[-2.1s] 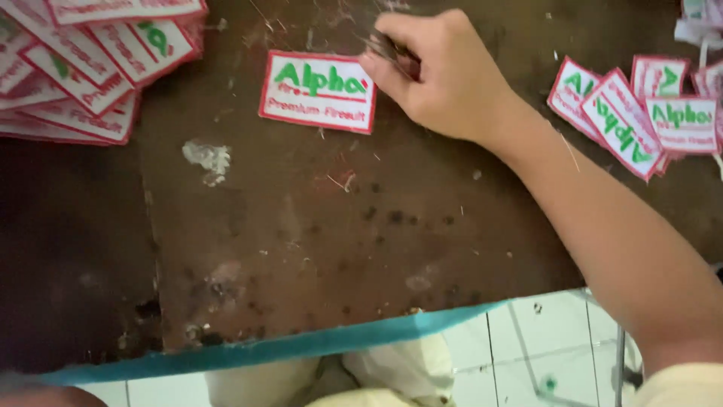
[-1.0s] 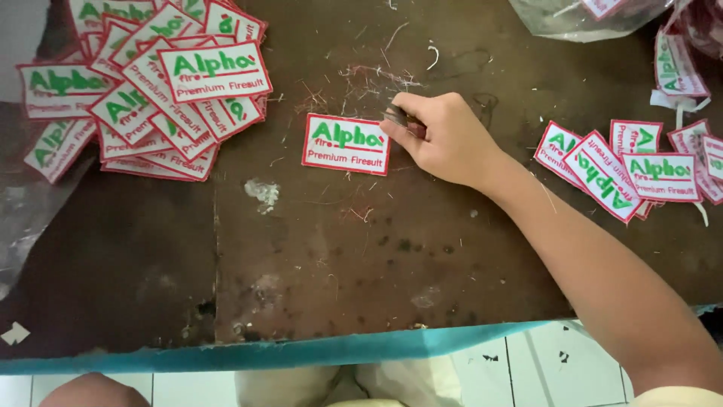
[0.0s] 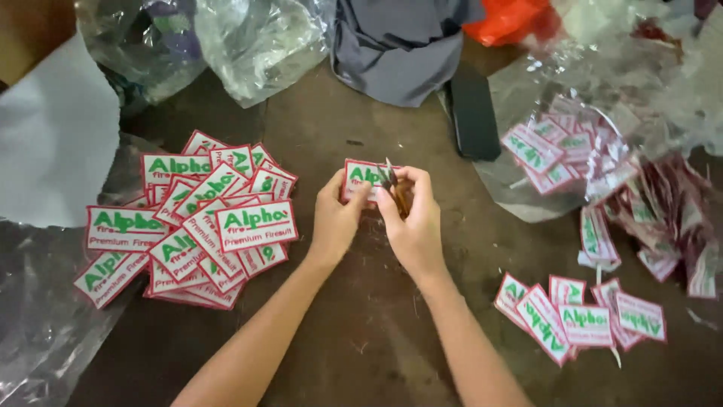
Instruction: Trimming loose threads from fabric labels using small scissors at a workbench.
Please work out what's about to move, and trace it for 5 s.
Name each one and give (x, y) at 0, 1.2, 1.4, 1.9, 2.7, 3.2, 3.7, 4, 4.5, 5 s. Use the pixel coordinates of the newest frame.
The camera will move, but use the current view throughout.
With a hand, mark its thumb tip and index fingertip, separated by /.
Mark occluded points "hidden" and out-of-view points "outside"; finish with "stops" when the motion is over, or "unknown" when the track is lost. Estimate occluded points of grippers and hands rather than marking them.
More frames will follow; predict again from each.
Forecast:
small metal thread snips: (396, 190) (381, 184) (382, 187) (380, 182) (385, 183) (372, 190) stops
left hand: (371, 184)/(369, 174) (356, 178)/(372, 178) (357, 180)/(372, 178) (346, 177)/(354, 178) (348, 177)/(356, 178) (345, 174)/(363, 175) (348, 173)/(361, 177) (348, 175)/(361, 179) (348, 177)/(356, 181) (354, 177)/(363, 184)
right hand: (382, 194)/(400, 178) (377, 192)/(387, 187) (377, 193)/(387, 186) (373, 193)/(380, 185) (379, 190)/(381, 188) (367, 196)/(374, 191) (366, 194)/(372, 190) (367, 194)/(369, 191) (368, 195)/(378, 188) (372, 196)/(379, 192)

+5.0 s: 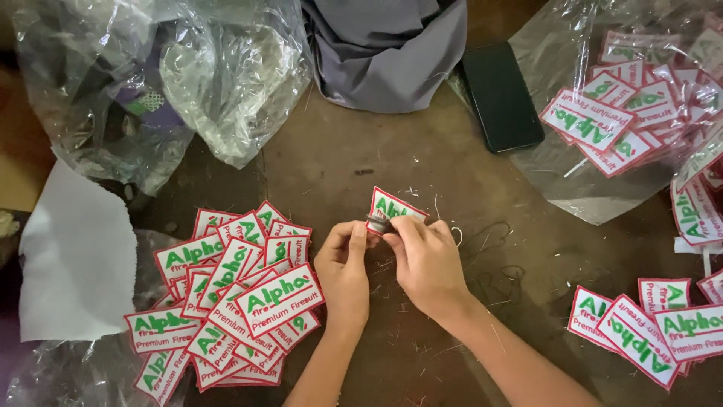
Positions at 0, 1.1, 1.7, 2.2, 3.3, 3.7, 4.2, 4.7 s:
embroidered Alpha label with red border: (395, 214) (391, 210) (387, 211) (391, 210) (401, 219) (388, 211) (398, 214) (378, 226)
left hand: (359, 225)/(372, 229) (357, 227)/(369, 231) (352, 226)/(363, 224) (355, 226)/(366, 227) (374, 229)/(379, 218) (361, 225)/(364, 215) (369, 227)/(373, 216) (348, 229)/(348, 225)

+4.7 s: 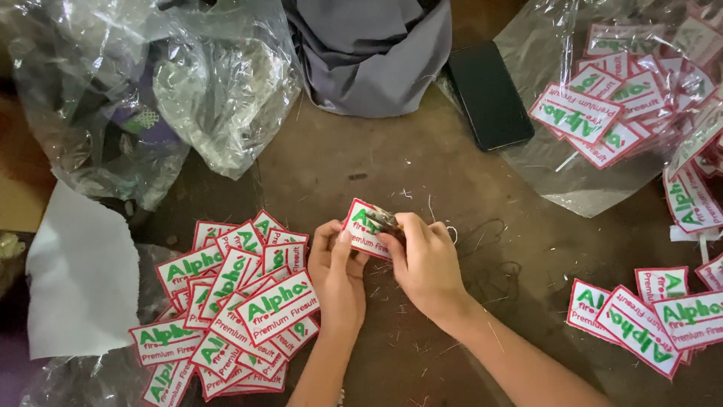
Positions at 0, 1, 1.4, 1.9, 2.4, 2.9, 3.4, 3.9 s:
embroidered Alpha label with red border: (373, 230) (370, 234) (370, 239) (366, 237) (351, 249) stops
small metal thread snips: (386, 223) (382, 234) (379, 237) (383, 232) (376, 242) (374, 240) (377, 235) (373, 240)
left hand: (343, 234)/(344, 230) (349, 235)/(337, 243) (354, 236)/(343, 238) (340, 234)/(335, 235) (340, 229)/(333, 225) (343, 229)/(337, 226) (331, 225)/(330, 222) (333, 226)/(332, 223)
right hand: (380, 237)/(395, 226) (371, 246)/(391, 235) (371, 250)/(384, 241) (377, 245)/(389, 239) (367, 250)/(384, 241) (368, 250)/(382, 241) (373, 248)/(386, 239) (367, 250)/(381, 241)

